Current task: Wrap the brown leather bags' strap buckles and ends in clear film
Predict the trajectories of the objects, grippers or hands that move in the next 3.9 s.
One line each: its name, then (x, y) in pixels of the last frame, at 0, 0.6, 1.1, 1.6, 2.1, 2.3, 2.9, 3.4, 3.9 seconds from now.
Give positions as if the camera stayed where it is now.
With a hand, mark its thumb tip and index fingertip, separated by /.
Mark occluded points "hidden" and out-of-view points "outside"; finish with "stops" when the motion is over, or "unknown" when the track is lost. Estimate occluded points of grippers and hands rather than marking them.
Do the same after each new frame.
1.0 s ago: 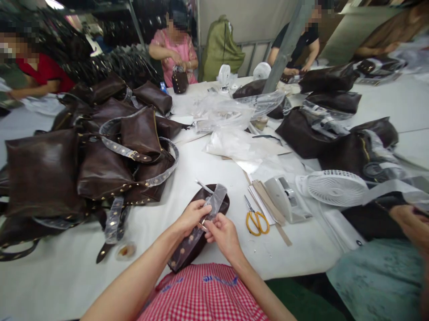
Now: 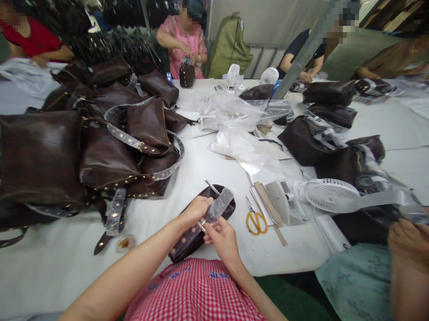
left hand: (214, 203)/(212, 210) (208, 222)/(216, 220) (214, 213)/(216, 215) (218, 210)/(218, 213) (216, 207)/(211, 207) (218, 208)/(212, 208) (219, 207)/(215, 208) (213, 210)/(218, 206) (212, 213)/(217, 203)
right hand: (204, 221)/(210, 227) (203, 225)/(207, 227) (206, 224)/(210, 232) (204, 222)/(207, 228) (228, 217)/(225, 211) (230, 217)/(219, 197) (221, 216)/(215, 219) (222, 211)/(211, 214) (218, 212)/(215, 211)

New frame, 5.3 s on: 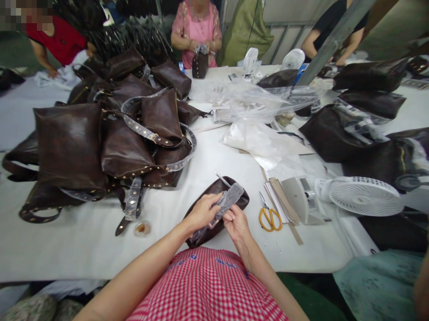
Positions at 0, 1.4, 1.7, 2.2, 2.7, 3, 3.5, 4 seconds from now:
tan and white paper strip: hidden hidden (279, 192) (281, 194) (241, 220) (240, 215) (227, 209) (224, 205)
left hand: (219, 208)/(226, 196) (226, 203)/(223, 202) (227, 202)/(223, 202) (226, 203)/(222, 203) (225, 207)/(220, 205) (222, 206)/(220, 205) (223, 209)/(223, 206) (223, 206)/(211, 190)
right hand: (228, 203)/(232, 206) (284, 197)/(281, 195) (282, 198)/(282, 199) (288, 197)/(284, 202) (245, 226)/(243, 218) (240, 221)/(239, 214) (227, 210)/(225, 206) (226, 208)/(229, 207)

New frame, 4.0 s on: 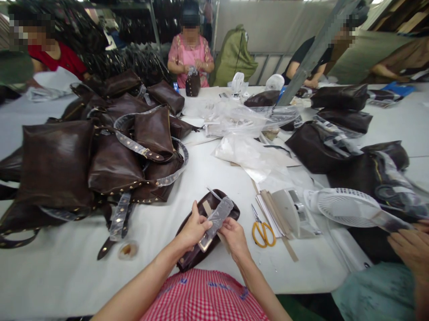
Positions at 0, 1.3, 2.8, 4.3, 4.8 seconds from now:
small brown leather bag with film-wrapped strap: (208, 228) (208, 240) (206, 243) (201, 244) (202, 246)
tan and white paper strip: (214, 221) (211, 239) (218, 260) (210, 264) (211, 265)
left hand: (212, 223)/(202, 205) (210, 246)/(215, 238) (216, 258)/(215, 266) (204, 263)/(210, 265) (206, 268)/(213, 268)
right hand: (215, 225)/(219, 223) (223, 256)/(218, 262) (217, 255)/(219, 262) (213, 254)/(207, 261) (214, 262)/(207, 268)

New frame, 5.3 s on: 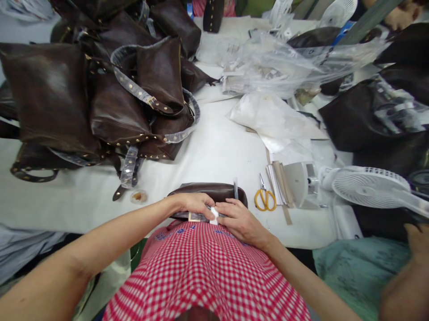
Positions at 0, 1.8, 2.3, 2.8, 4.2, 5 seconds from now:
small brown leather bag with film-wrapped strap: (208, 201) (229, 197) (227, 195) stops
tan and white paper strip: (214, 216) (231, 194) (234, 197) (233, 196) (230, 194) (235, 201)
left hand: (215, 220)/(217, 218) (236, 198)/(231, 195) (235, 201)/(232, 197) (237, 201)/(233, 199) (235, 194)/(232, 196) (234, 201)/(239, 198)
right hand: (224, 220)/(215, 222) (310, 215)/(308, 222) (245, 204)/(242, 212) (239, 202)/(239, 213) (233, 199)/(234, 199) (235, 206)/(236, 206)

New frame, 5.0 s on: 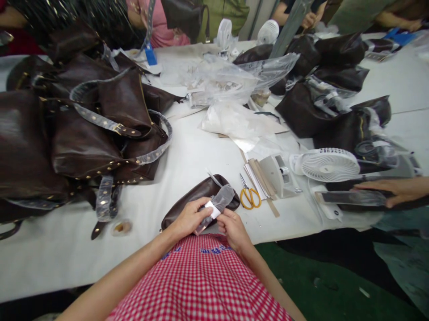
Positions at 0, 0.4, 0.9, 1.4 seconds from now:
left hand: (211, 210)/(216, 206) (212, 218)/(210, 206) (198, 231)/(198, 196) (170, 238)/(167, 216)
right hand: (214, 215)/(215, 214) (219, 227)/(228, 232) (221, 216)/(216, 222) (232, 207)/(239, 186)

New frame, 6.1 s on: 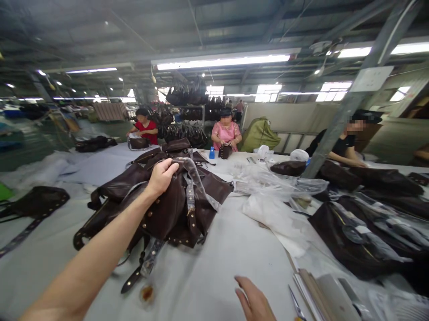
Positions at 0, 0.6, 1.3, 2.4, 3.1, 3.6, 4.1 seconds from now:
small brown leather bag with film-wrapped strap: (208, 198) (189, 202) (222, 283) outside outside (245, 300) (244, 308)
large brown leather bag with studs: (168, 210) (143, 205) (162, 197) (171, 213) stops
left hand: (180, 164)/(176, 171) (161, 168)/(158, 176) (140, 183)/(134, 180) outside outside outside outside

